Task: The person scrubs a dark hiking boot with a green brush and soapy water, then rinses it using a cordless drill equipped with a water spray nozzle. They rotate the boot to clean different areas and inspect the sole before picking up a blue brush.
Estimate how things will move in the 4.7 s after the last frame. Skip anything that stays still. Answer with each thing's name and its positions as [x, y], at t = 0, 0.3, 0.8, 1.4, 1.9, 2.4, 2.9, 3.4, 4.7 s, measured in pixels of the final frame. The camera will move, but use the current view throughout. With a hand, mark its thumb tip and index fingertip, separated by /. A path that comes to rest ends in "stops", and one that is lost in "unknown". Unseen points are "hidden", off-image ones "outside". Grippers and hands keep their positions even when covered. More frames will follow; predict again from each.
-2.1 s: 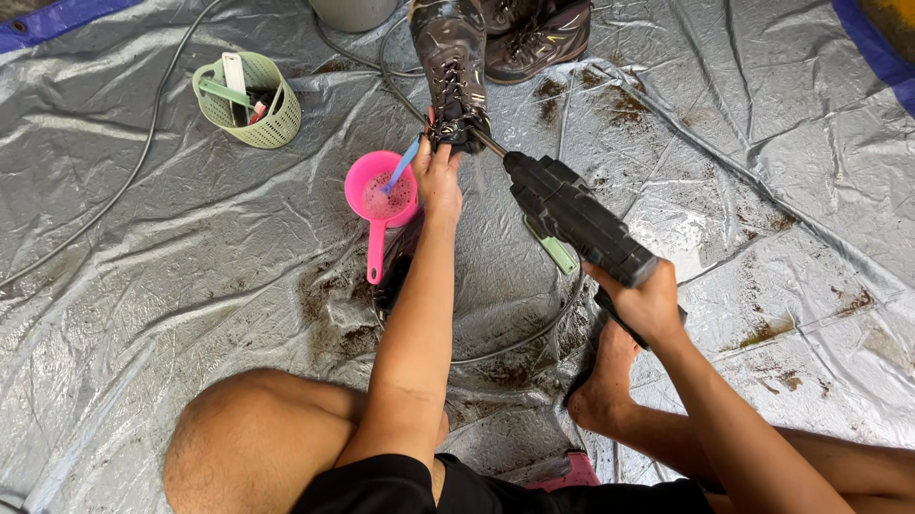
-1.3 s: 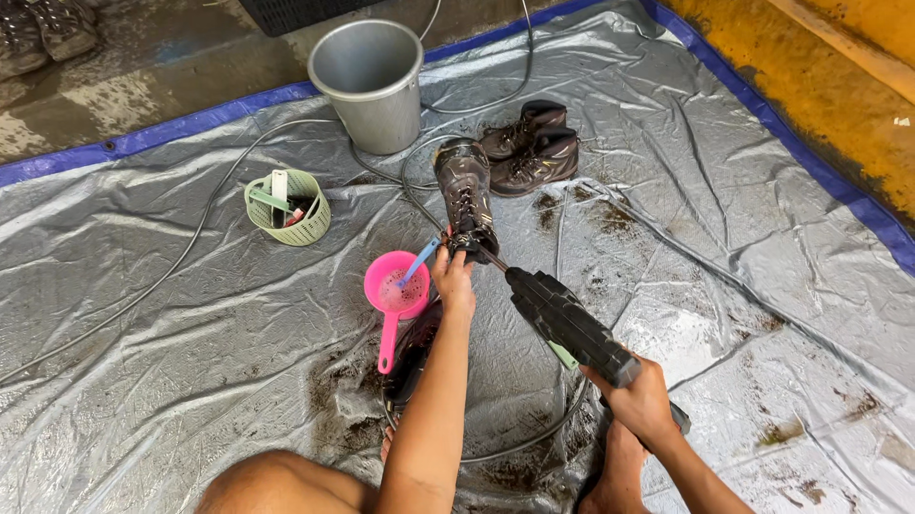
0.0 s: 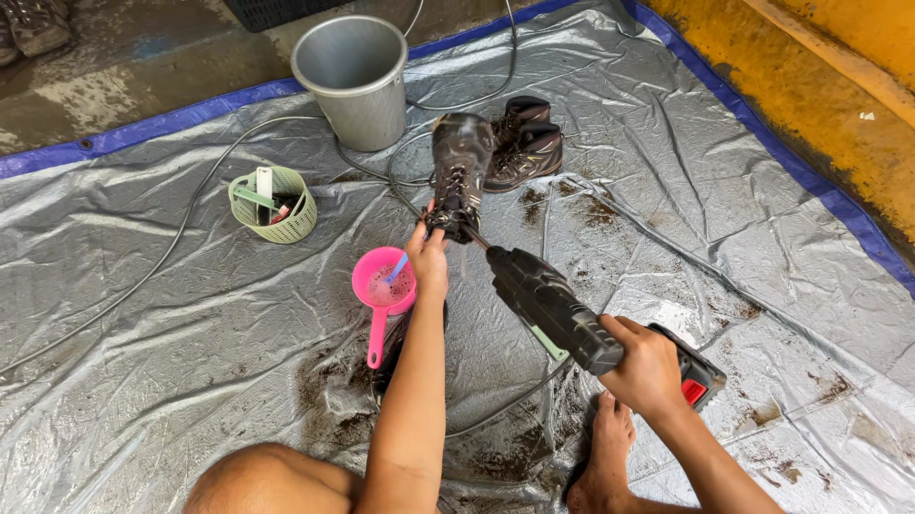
dark hiking boot: [460, 171] [475, 227] [478, 263] [489, 261] [488, 268] [488, 270] [489, 270] [498, 270] [480, 263]
black cordless water spray gun: [565, 314] [570, 329] [602, 313] [601, 315] [603, 313] [589, 308] [571, 301] [605, 306] [605, 299]
left hand: [445, 220]/[432, 205] [456, 241]/[451, 246] [477, 265]/[456, 245] [481, 269]/[468, 264] [460, 290]/[450, 266] [465, 288]/[455, 263] [474, 264]/[465, 266] [502, 282]/[494, 282] [458, 268]/[454, 251]
right hand: [597, 359]/[595, 329] [617, 368]/[598, 347] [650, 351]/[639, 345] [633, 358]/[634, 332] [663, 346]/[625, 307] [633, 325]/[604, 303] [599, 312]/[577, 301] [647, 319]/[626, 305] [648, 315]/[623, 294]

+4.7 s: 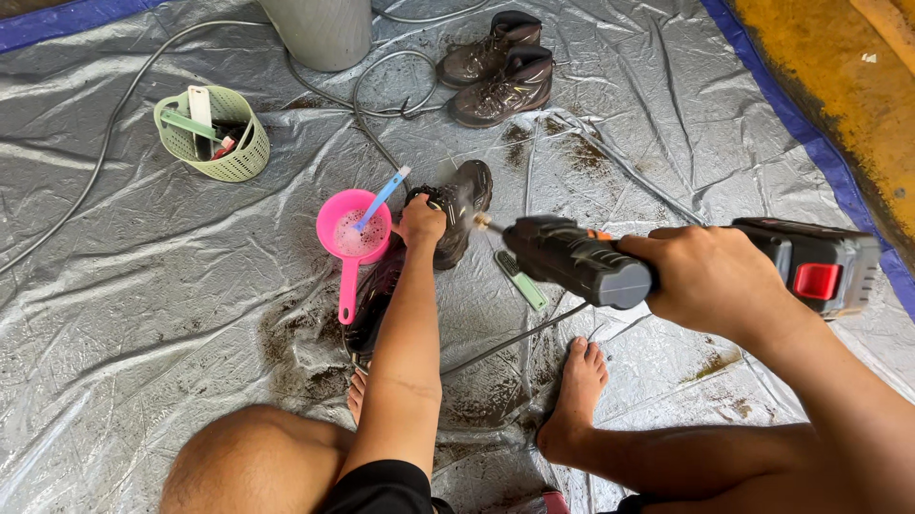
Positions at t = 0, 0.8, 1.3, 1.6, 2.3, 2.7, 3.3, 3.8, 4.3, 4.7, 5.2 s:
dark hiking boot: [457, 210] [470, 202] [467, 202] [481, 203] [473, 226] [473, 211] [470, 217] [463, 221] [457, 224] [459, 224] [468, 194]
black cordless water spray gun: [608, 264] [624, 248] [637, 251] [662, 241] [653, 257] [644, 271] [639, 265] [650, 260] [640, 249] [636, 248] [659, 242]
left hand: [434, 215]/[428, 195] [463, 223]/[442, 199] [472, 226]/[454, 202] [462, 212]/[473, 197] [465, 213]/[468, 201] [493, 229]/[479, 218] [468, 196]/[468, 191] [463, 170]/[456, 200] [456, 173]/[447, 173] [466, 183]/[463, 194] [485, 163]/[449, 152]
right hand: [655, 284]/[627, 259] [671, 267]/[638, 236] [693, 271]/[670, 258] [713, 266]/[687, 250] [706, 278]/[684, 271] [691, 291]/[670, 288] [690, 288]/[667, 276] [710, 282]/[684, 270] [693, 271]/[666, 251] [688, 273]/[674, 261] [714, 274]/[690, 248]

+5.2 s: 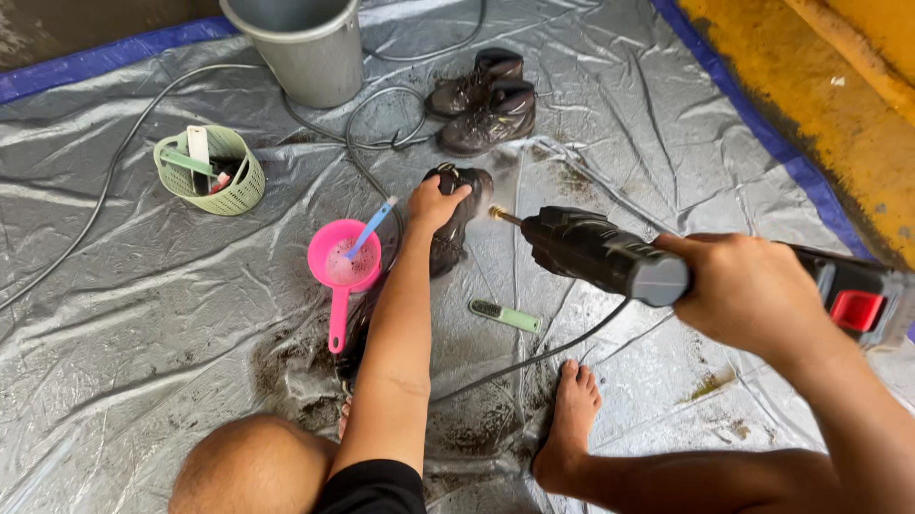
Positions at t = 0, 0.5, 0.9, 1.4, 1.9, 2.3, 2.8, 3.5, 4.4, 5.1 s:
dark hiking boot: [455, 217] [447, 226] [467, 179] [465, 213] [444, 226] [437, 238] [435, 240] [445, 237] [448, 236] [418, 228]
black cordless water spray gun: [629, 258] [610, 283] [654, 243] [594, 278] [577, 298] [570, 329] [571, 334] [590, 308] [603, 295] [565, 309]
left hand: [469, 186]/[436, 176] [453, 192]/[417, 182] [467, 186]/[461, 184] [492, 212]/[470, 211] [475, 242]/[457, 233] [460, 263]/[440, 248] [450, 273]/[440, 268] [434, 263]/[396, 252] [451, 269]/[422, 261] [429, 239]/[405, 278]
right hand: [681, 288]/[660, 263] [664, 299]/[646, 297] [725, 282]/[702, 272] [638, 301]/[613, 267] [614, 326]/[589, 295] [597, 344]/[574, 325] [611, 362]/[582, 328] [634, 338]/[624, 323] [659, 322]/[639, 312] [617, 325]/[602, 315]

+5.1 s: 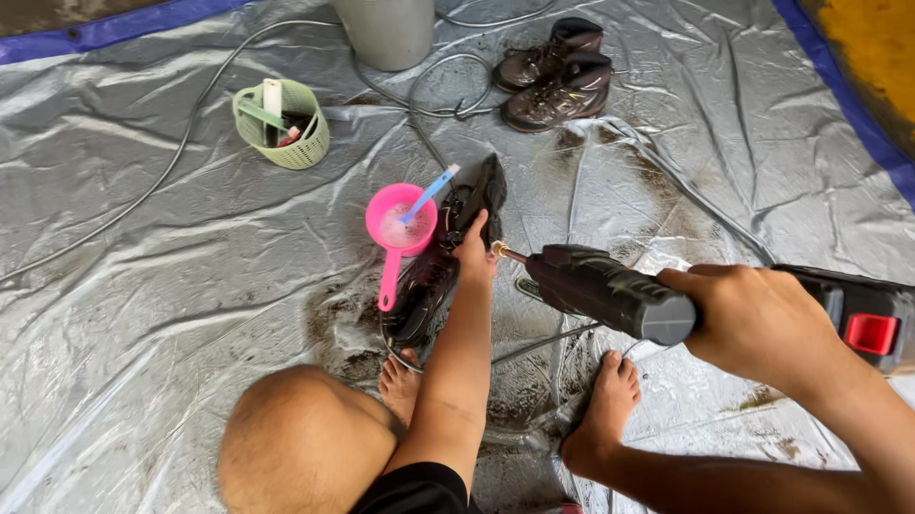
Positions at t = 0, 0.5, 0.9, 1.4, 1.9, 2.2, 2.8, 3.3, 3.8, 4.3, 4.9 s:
dark hiking boot: [476, 201] [500, 216] [496, 212] [495, 218] [494, 217] [494, 218] [494, 217] [494, 219] [493, 218] [491, 217] [507, 221]
black cordless water spray gun: [632, 297] [647, 305] [627, 323] [628, 325] [632, 318] [648, 310] [662, 286] [680, 251] [683, 249] [663, 273] [678, 246]
left hand: [488, 213]/[457, 251] [475, 212]/[477, 229] [467, 206]/[465, 228] [474, 222]/[466, 227] [478, 236]/[464, 227] [478, 237]/[457, 228] [479, 240]/[463, 226] [479, 239]/[464, 227] [478, 238]/[463, 230] [477, 236]/[462, 228] [495, 219]/[483, 240]
right hand: [689, 320]/[672, 308] [696, 334]/[670, 306] [681, 358]/[653, 318] [679, 360]/[650, 320] [679, 347]/[657, 316] [700, 333]/[671, 305] [704, 310]/[678, 284] [721, 276]/[702, 257] [723, 274]/[704, 255] [705, 302]/[695, 292] [671, 270]/[691, 275]

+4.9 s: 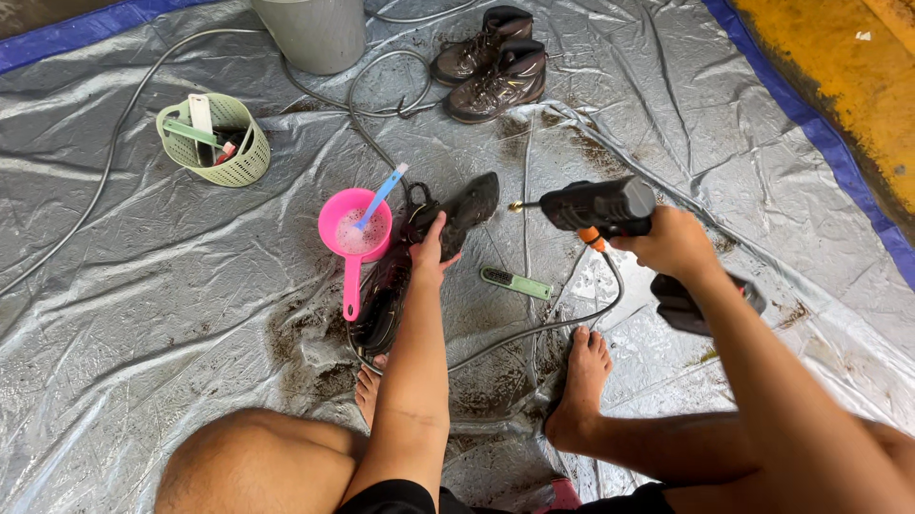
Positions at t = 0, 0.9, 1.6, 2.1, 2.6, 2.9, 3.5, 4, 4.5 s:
dark hiking boot: [457, 213] [448, 179] [459, 181] [488, 184] [477, 196] [480, 199] [478, 200] [505, 191] [507, 194]
black cordless water spray gun: [618, 217] [590, 261] [589, 259] [608, 264] stops
left hand: [446, 213]/[437, 235] [404, 219]/[432, 221] [414, 221]/[440, 220] [439, 228]/[474, 225] [436, 244]/[476, 232] [439, 247]/[480, 234] [439, 249]/[482, 235] [459, 228]/[446, 229] [512, 263]/[468, 214]
right hand: [616, 241]/[634, 243] [574, 277]/[583, 282] [566, 292]/[603, 282] [515, 172]/[540, 129] [502, 183]/[522, 134] [504, 187]/[524, 136] [504, 190]/[523, 140] [529, 183]/[554, 142] [529, 182]/[554, 145]

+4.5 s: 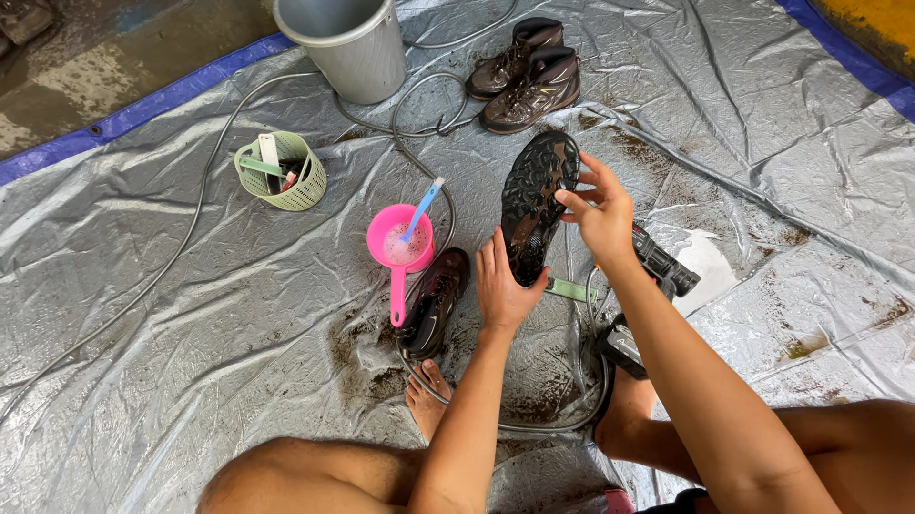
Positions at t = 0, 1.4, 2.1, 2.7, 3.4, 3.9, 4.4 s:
dark hiking boot: [536, 206] [528, 204] [515, 208] [505, 214] [517, 198] [518, 213] [496, 242]
left hand: [546, 274]/[499, 227] [536, 267]/[490, 247] [533, 276]/[478, 249] [527, 272]/[471, 251] [534, 268]/[481, 239] [483, 225]/[479, 217] [472, 231]/[460, 209]
right hand: [557, 192]/[580, 153] [558, 188]/[581, 152] [545, 195]/[563, 155] [537, 202]/[549, 161] [510, 234]/[566, 149] [515, 240]/[557, 157] [504, 274]/[520, 179]

